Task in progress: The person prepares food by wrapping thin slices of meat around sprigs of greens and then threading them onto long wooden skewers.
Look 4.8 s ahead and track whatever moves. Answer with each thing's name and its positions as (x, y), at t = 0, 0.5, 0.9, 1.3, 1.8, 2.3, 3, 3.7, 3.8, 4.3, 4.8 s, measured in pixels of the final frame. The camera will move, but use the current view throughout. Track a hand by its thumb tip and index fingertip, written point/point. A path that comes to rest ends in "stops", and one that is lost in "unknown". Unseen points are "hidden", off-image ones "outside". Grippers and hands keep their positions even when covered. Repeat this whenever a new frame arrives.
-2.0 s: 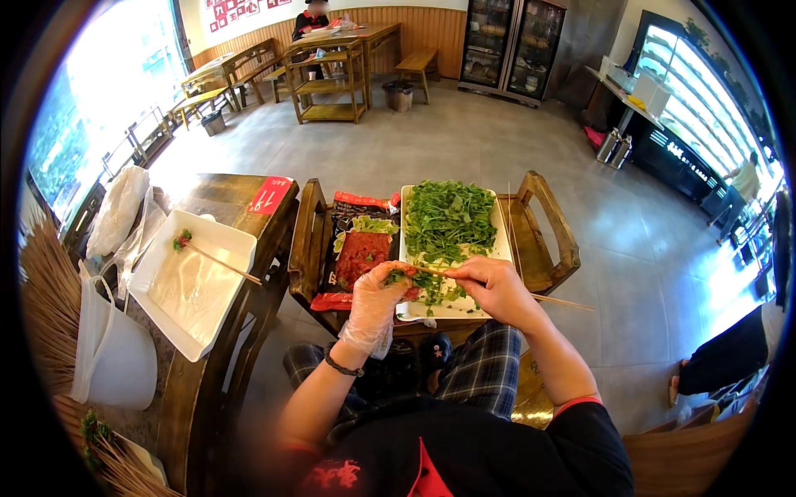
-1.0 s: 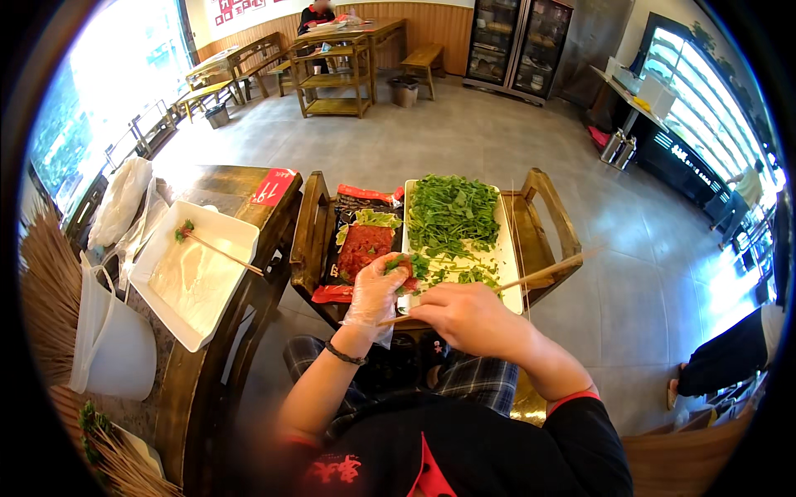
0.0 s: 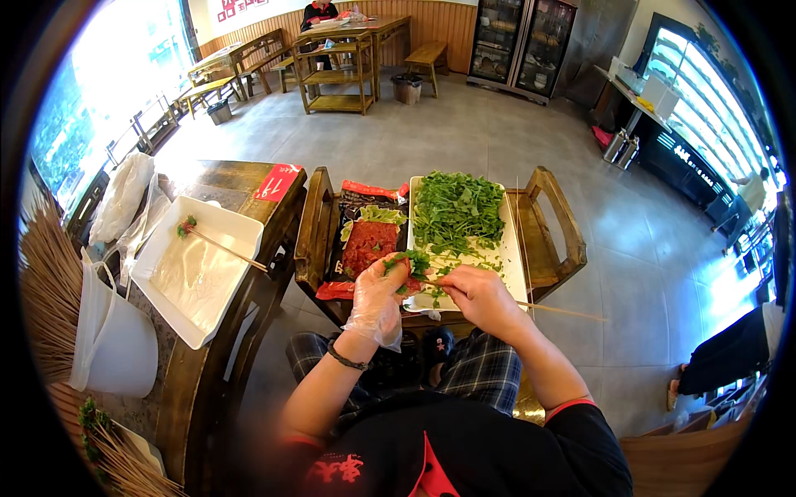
wooden skewer pair: (512, 302) (490, 314) (477, 313) (472, 312) (464, 313) (449, 312) (446, 312) (449, 321) (442, 317) (339, 256) (233, 232)
meat and greens roll: (408, 267) (408, 267) (404, 268) (404, 268) (406, 273) (388, 257) (392, 256) (386, 256) (378, 253) (241, 211) (189, 222)
left hand: (402, 265)/(408, 256) (401, 268)/(409, 258) (402, 269)/(401, 258) (402, 276)/(400, 261) (406, 280)/(406, 265) (389, 268)/(381, 247) (393, 268)/(390, 247) (381, 268)/(381, 247) (374, 267)/(373, 246) (266, 240)/(230, 218) (209, 303)/(182, 287)
right hand: (447, 289)/(445, 283) (438, 293)/(434, 287) (438, 291)/(433, 286) (438, 288)/(431, 284) (431, 287)/(427, 283) (440, 299)/(432, 297) (432, 299)/(424, 301) (435, 305)/(428, 307) (429, 300)/(419, 303) (345, 254)/(340, 254) (229, 229)/(233, 230)

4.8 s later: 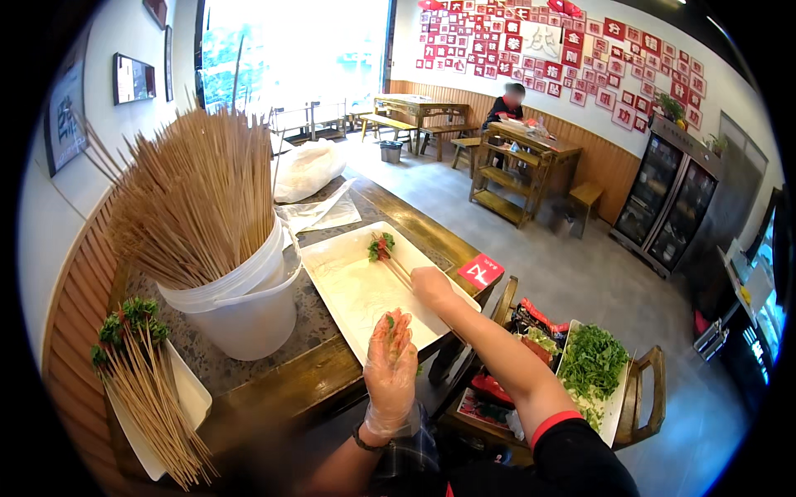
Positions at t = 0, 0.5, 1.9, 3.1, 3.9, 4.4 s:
thin red meat slice: hidden hidden (502, 368) (552, 387) (560, 402) (563, 405)
sprigs of greens: hidden hidden hidden (585, 385) (569, 387) (570, 388)
left hand: (412, 345)/(389, 314) (473, 352)/(464, 327) (496, 379)/(497, 374) (558, 381)/(558, 379) (569, 393)/(568, 391) (572, 399)/(572, 394)
right hand: (416, 280)/(416, 282) (550, 350)/(551, 346) (595, 384)/(597, 382) (593, 387)/(591, 379) (583, 399)/(582, 390) (576, 400)/(577, 395)

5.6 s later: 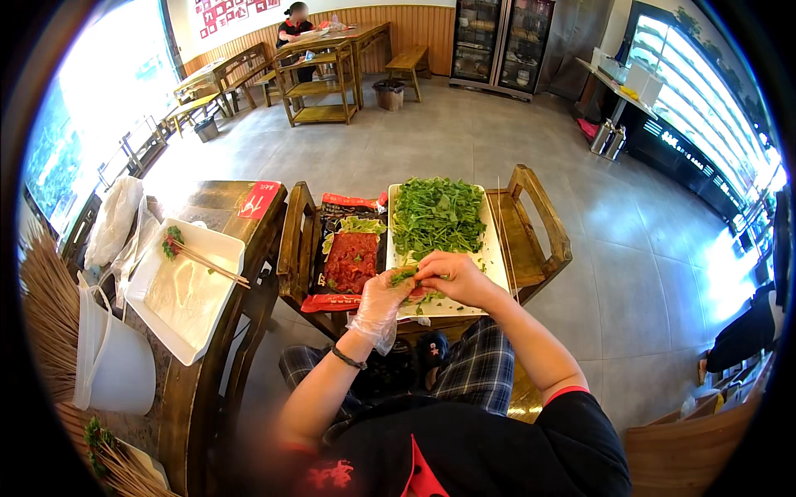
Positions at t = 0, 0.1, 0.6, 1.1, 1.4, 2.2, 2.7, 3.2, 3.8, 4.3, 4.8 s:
thin red meat slice: (414, 290) (414, 290) (411, 292) (406, 296) (406, 298) (374, 292) (385, 297) (387, 297) (396, 296) stops
sprigs of greens: (403, 276) (405, 275) (407, 276) (405, 282) (401, 288) (368, 275) (383, 279) (386, 280) (394, 280) (387, 282) (394, 283)
left hand: (414, 279)/(415, 271) (411, 279)/(413, 271) (412, 287)/(412, 274) (407, 286)/(409, 275) (405, 287)/(407, 277) (371, 278)/(375, 274) (383, 284)/(384, 276) (386, 285)/(387, 275) (396, 285)/(396, 275) (388, 287)/(388, 277) (397, 287)/(397, 277)
right hand: (425, 285)/(420, 276) (425, 279)/(421, 268) (413, 281)/(407, 269) (425, 276)/(416, 266) (422, 285)/(415, 278) (437, 238)/(435, 238) (434, 255)/(434, 252) (439, 272)/(440, 268) (448, 255)/(446, 250) (442, 256)/(441, 253) (457, 240)/(458, 232)

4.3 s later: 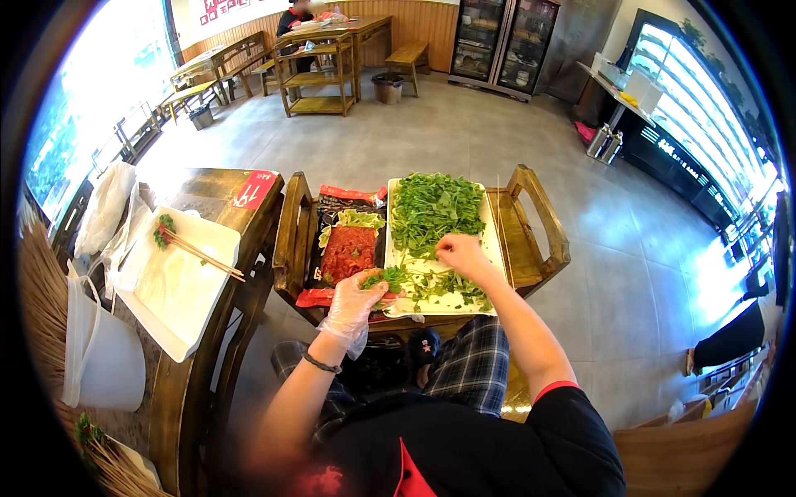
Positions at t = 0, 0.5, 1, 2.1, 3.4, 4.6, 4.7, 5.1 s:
thin red meat slice: (387, 296) (393, 296) (401, 292) (409, 290) (407, 297) hidden hidden hidden
sprigs of greens: (386, 278) (393, 280) (401, 275) (406, 274) (399, 282) (374, 275) (379, 273) (381, 274)
left hand: (387, 283)/(387, 273) (396, 284)/(396, 273) (405, 280)/(404, 269) (411, 279)/(410, 267) (409, 290)/(410, 279) (368, 280)/(369, 271) (371, 279)/(371, 270) (376, 280)/(378, 271)
right hand: (440, 254)/(440, 250) (455, 238)/(457, 230) (459, 234)/(457, 221) (432, 268)/(429, 261) (418, 289)/(411, 282) (425, 275)/(427, 274) (427, 277)/(428, 275) (426, 270)/(425, 261)

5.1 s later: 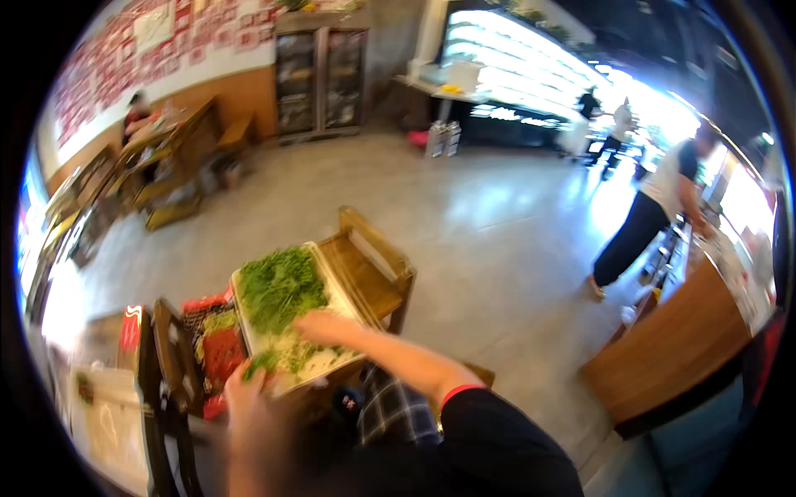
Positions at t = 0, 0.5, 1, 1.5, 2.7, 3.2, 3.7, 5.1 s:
thin red meat slice: hidden (290, 373) (288, 371) hidden (281, 379) hidden hidden (264, 365)
wooden skewer pair: hidden hidden hidden hidden (353, 279) (354, 290) (357, 278) (355, 330)
left hand: (258, 370)/(258, 361) (286, 365)/(284, 352) (278, 363)/(279, 352) (247, 357)/(268, 361) (276, 365)/(274, 359) (272, 367)/(274, 357) (265, 364)/(264, 356) (272, 371)/(272, 358)
right hand: (301, 340)/(298, 332) (290, 352)/(283, 345) (297, 355)/(283, 353) (287, 363)/(277, 361) (328, 282)/(326, 279) (351, 283)/(353, 283) (351, 266)/(355, 264) (297, 359)/(283, 357)

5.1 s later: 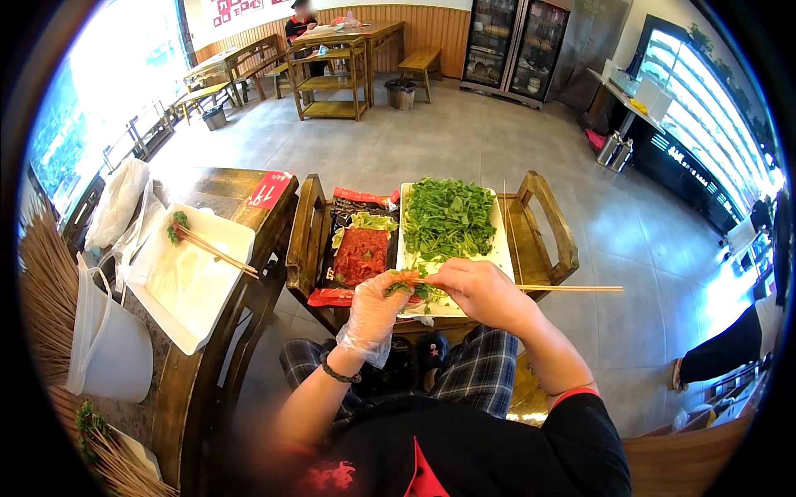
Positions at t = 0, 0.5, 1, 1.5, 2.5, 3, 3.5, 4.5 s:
thin red meat slice: (405, 280) (418, 278) (407, 280) (396, 282) (400, 280) hidden hidden (371, 267)
sprigs of greens: (409, 290) (421, 285) (396, 275) (397, 268) (400, 265) (387, 264) (378, 257) (376, 262)
wooden skewer pair: (516, 287) (535, 291) (518, 295) (496, 310) (472, 318) hidden hidden (435, 332)
left hand: (411, 289)/(417, 276) (414, 295)/(416, 276) (384, 279)/(389, 271) (387, 274)/(389, 258) (385, 276)/(389, 262) (379, 280)/(375, 264) (373, 274)/(370, 260) (371, 276)/(366, 261)
right hand: (447, 289)/(435, 281) (455, 299)/(438, 291) (430, 298)/(423, 293) (435, 292)/(425, 282) (420, 294)/(414, 286) (406, 296)/(397, 285) (387, 287)/(387, 281) (407, 296)/(400, 301)

